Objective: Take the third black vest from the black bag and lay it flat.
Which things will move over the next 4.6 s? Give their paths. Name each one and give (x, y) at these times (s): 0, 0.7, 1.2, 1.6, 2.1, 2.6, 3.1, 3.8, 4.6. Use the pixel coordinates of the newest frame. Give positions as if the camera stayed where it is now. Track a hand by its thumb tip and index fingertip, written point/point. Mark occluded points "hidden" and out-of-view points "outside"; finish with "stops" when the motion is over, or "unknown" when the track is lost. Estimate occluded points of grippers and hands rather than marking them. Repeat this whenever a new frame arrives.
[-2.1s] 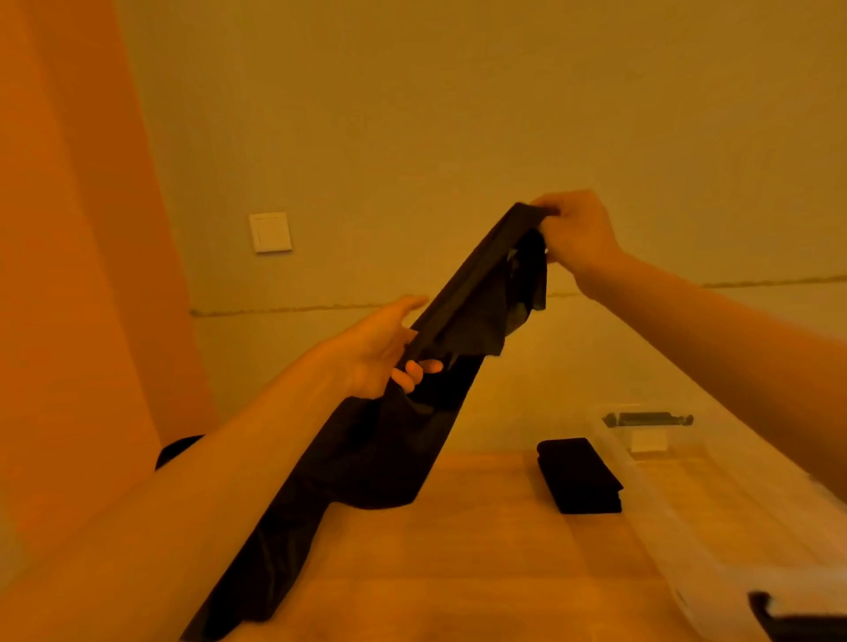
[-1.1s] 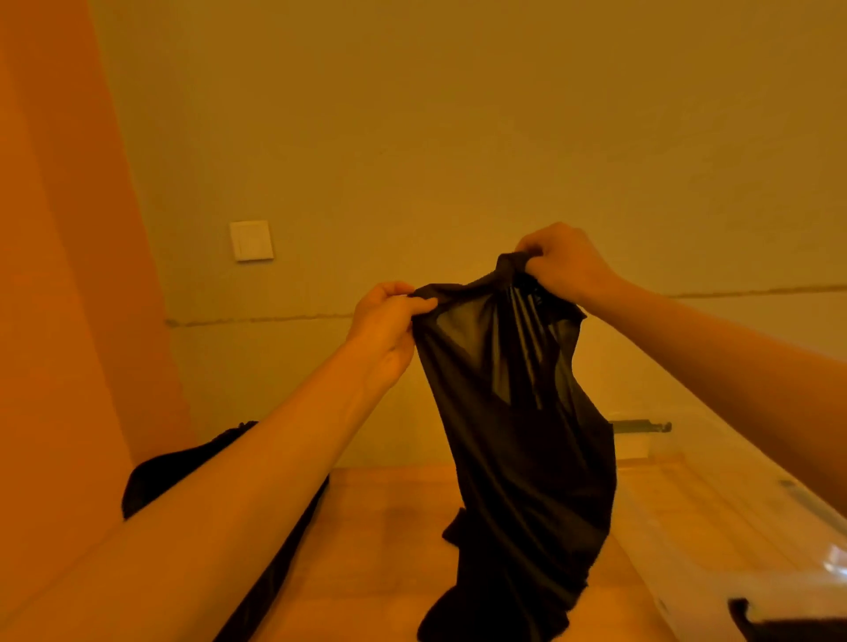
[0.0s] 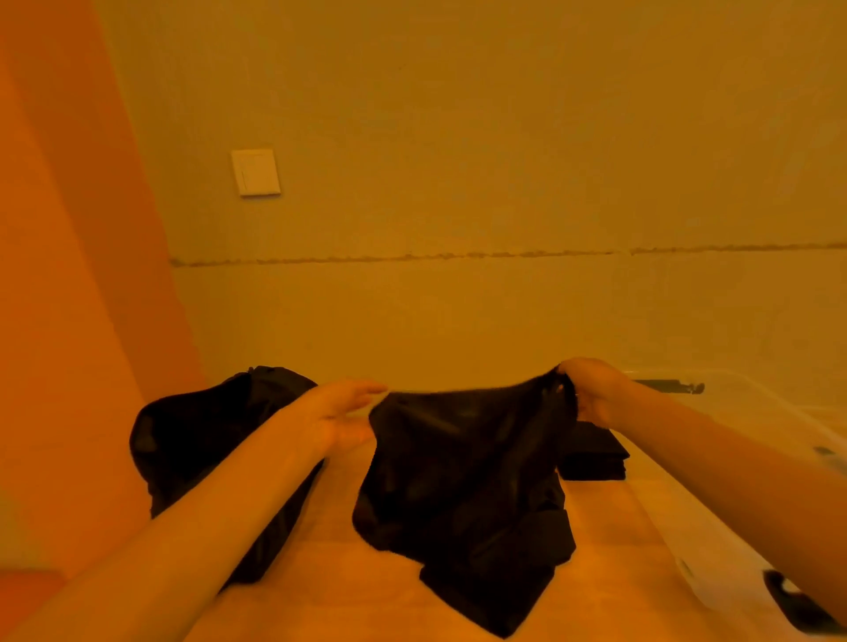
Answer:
black V-neck vest: (470, 490) (489, 526) (475, 477) (469, 474) (469, 462) (476, 444) (451, 401) (448, 385) (457, 408)
left hand: (389, 398)/(387, 393) (381, 516)/(391, 511) (360, 329)/(354, 306) (368, 328)/(363, 307) (350, 312)/(347, 292) (338, 285)/(333, 261) (324, 184)/(308, 144) (297, 169)/(291, 152) (307, 200)/(307, 176)
right hand: (559, 382)/(553, 383) (566, 427)/(577, 429) (550, 382)/(546, 395) (551, 368)/(542, 377) (554, 357)/(547, 354) (568, 298)/(561, 285) (567, 196)/(551, 185) (597, 170)/(582, 155) (577, 232)/(544, 209)

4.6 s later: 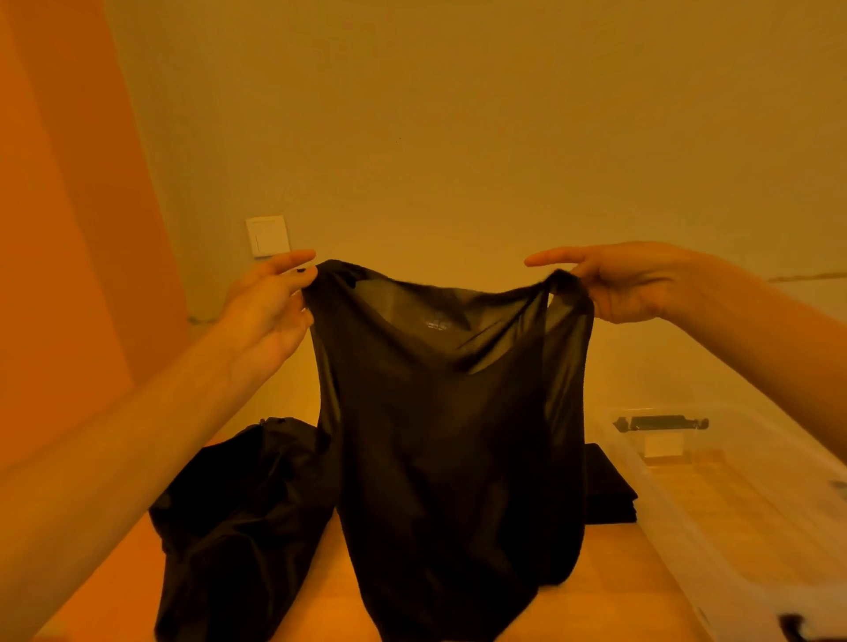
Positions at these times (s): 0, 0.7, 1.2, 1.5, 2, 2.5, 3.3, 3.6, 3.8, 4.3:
black V-neck vest: (457, 457) (449, 445) (448, 390) (453, 384) (477, 396) (445, 388) (431, 402) (444, 494) (449, 552) (458, 561)
left hand: (314, 271)/(314, 251) (321, 264)/(320, 251) (305, 153)/(307, 167) (308, 220)/(311, 209) (350, 180)/(355, 197) (289, 147)/(276, 154) (228, 21)/(225, 40) (347, 303)/(346, 310) (374, 373)/(373, 380) (393, 389)/(390, 394)
right hand: (559, 287)/(527, 267) (541, 232)/(537, 234) (564, 147)/(549, 158) (570, 100)/(564, 120) (557, 109)/(549, 144) (564, 107)/(558, 136) outside/(568, 8) (501, 294)/(500, 308) (497, 370)/(498, 379) (498, 391)/(500, 396)

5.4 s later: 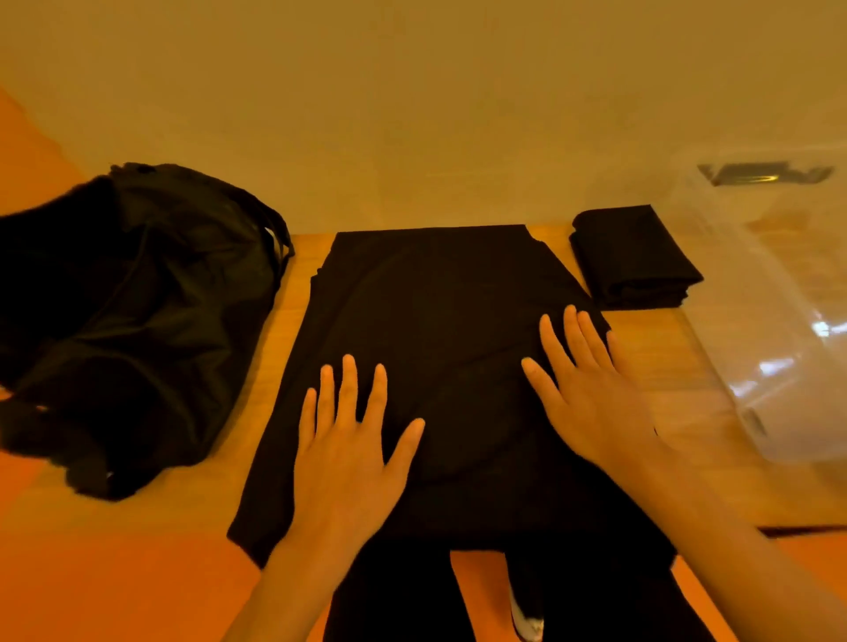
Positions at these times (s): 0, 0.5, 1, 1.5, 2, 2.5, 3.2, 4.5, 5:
black V-neck vest: (450, 364) (459, 404) (463, 432) (481, 469) (472, 442) (472, 466) (471, 482) (475, 517) (471, 500)
left hand: (417, 415)/(376, 360) (271, 554)/(240, 566) (281, 578)/(283, 548) outside/(270, 631) (249, 587)/(230, 596) (260, 633)/outside outside outside unknown
right hand: (533, 355)/(551, 313) (669, 518)/(678, 542) (696, 539)/(672, 536) (708, 574)/(706, 564) (716, 521)/(733, 544) (686, 580)/(685, 586) (724, 637)/(729, 601) outside outside

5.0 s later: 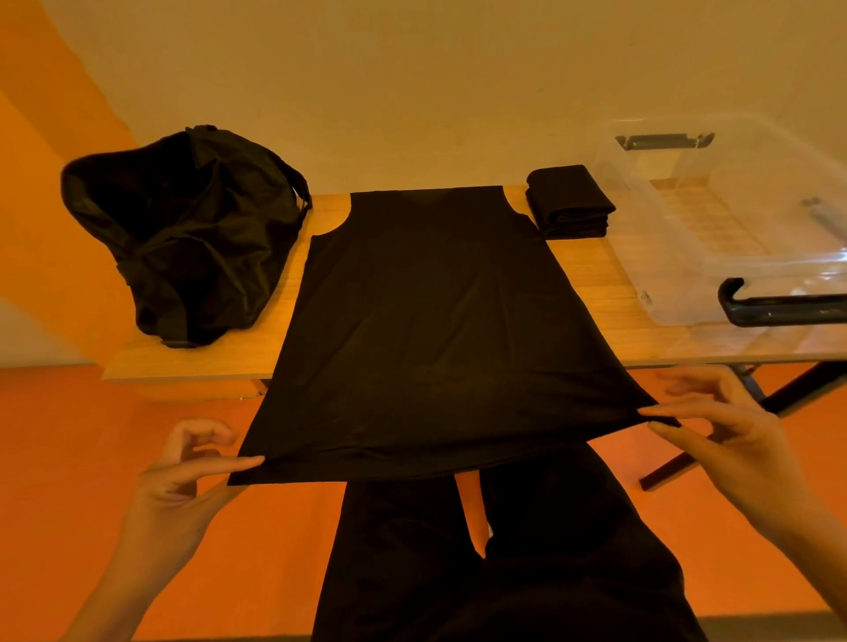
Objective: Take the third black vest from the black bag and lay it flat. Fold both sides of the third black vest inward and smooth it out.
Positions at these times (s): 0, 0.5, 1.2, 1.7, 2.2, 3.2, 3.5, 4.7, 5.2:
black V-neck vest: (439, 327) (435, 295) (426, 271) (432, 262) (436, 265) (428, 258) (432, 265) (438, 305) (438, 312)
right hand: (653, 430)/(643, 411) (625, 330)/(616, 323) (547, 199)/(552, 204) (536, 182)/(550, 183) (528, 188)/(542, 184) (460, 242)/(477, 219) (465, 261)/(481, 236) (509, 276)/(523, 250) (546, 242)/(552, 249)

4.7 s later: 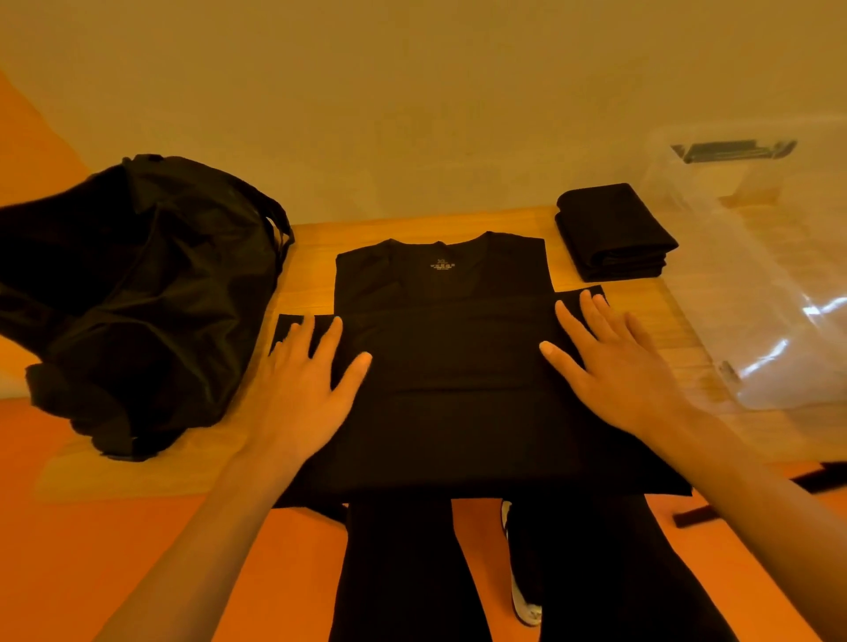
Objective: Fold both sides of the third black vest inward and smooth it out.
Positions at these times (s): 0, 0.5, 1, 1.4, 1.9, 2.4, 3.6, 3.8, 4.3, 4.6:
left hand: (362, 351)/(336, 315) (287, 328)/(293, 316) (295, 333)/(293, 316) (307, 300)/(291, 294) (277, 262)/(264, 265) (392, 395)/(363, 351) (376, 242)/(367, 244) (376, 238)/(367, 245) (374, 232)/(348, 250) (374, 213)/(364, 217)
right hand: (548, 343)/(560, 299) (588, 286)/(594, 294) (594, 288)/(598, 285) (599, 280)/(603, 281) (604, 253)/(607, 255) (530, 387)/(538, 335) (495, 239)/(511, 240) (482, 237)/(493, 219) (377, 320)/(381, 270) (378, 318)/(380, 272)

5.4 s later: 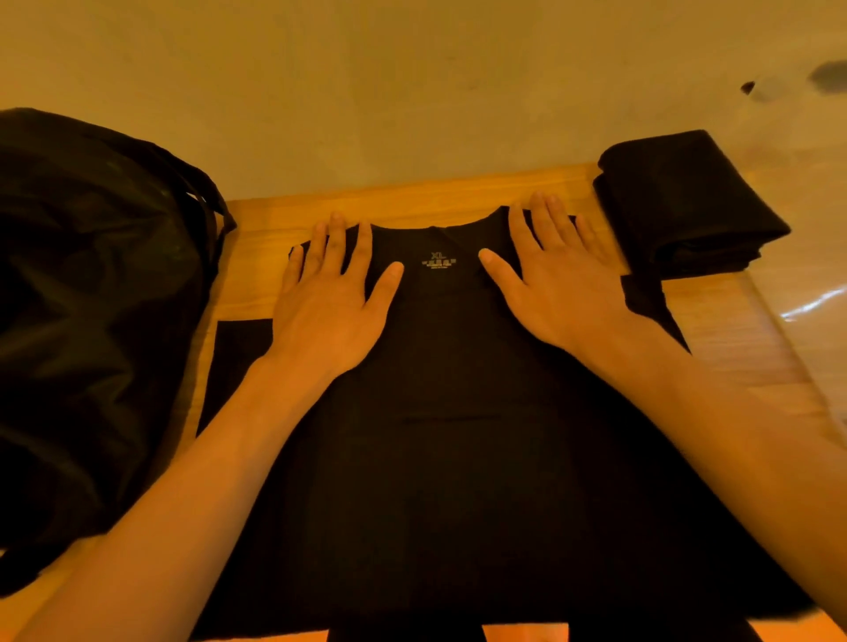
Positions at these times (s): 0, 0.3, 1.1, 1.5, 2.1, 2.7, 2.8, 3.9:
left hand: (396, 263)/(361, 216) (385, 256)/(333, 214) (363, 506)/(319, 402) (384, 380)/(335, 301) (394, 455)/(305, 359) (374, 518)/(278, 436) (374, 517)/(281, 436) (660, 378)/(655, 300)
right hand: (487, 250)/(519, 199) (489, 247)/(526, 199) (631, 463)/(636, 363) (467, 372)/(489, 294) (398, 355)/(390, 273) (231, 391)/(212, 332) (229, 373)/(217, 309) (661, 516)/(698, 413)

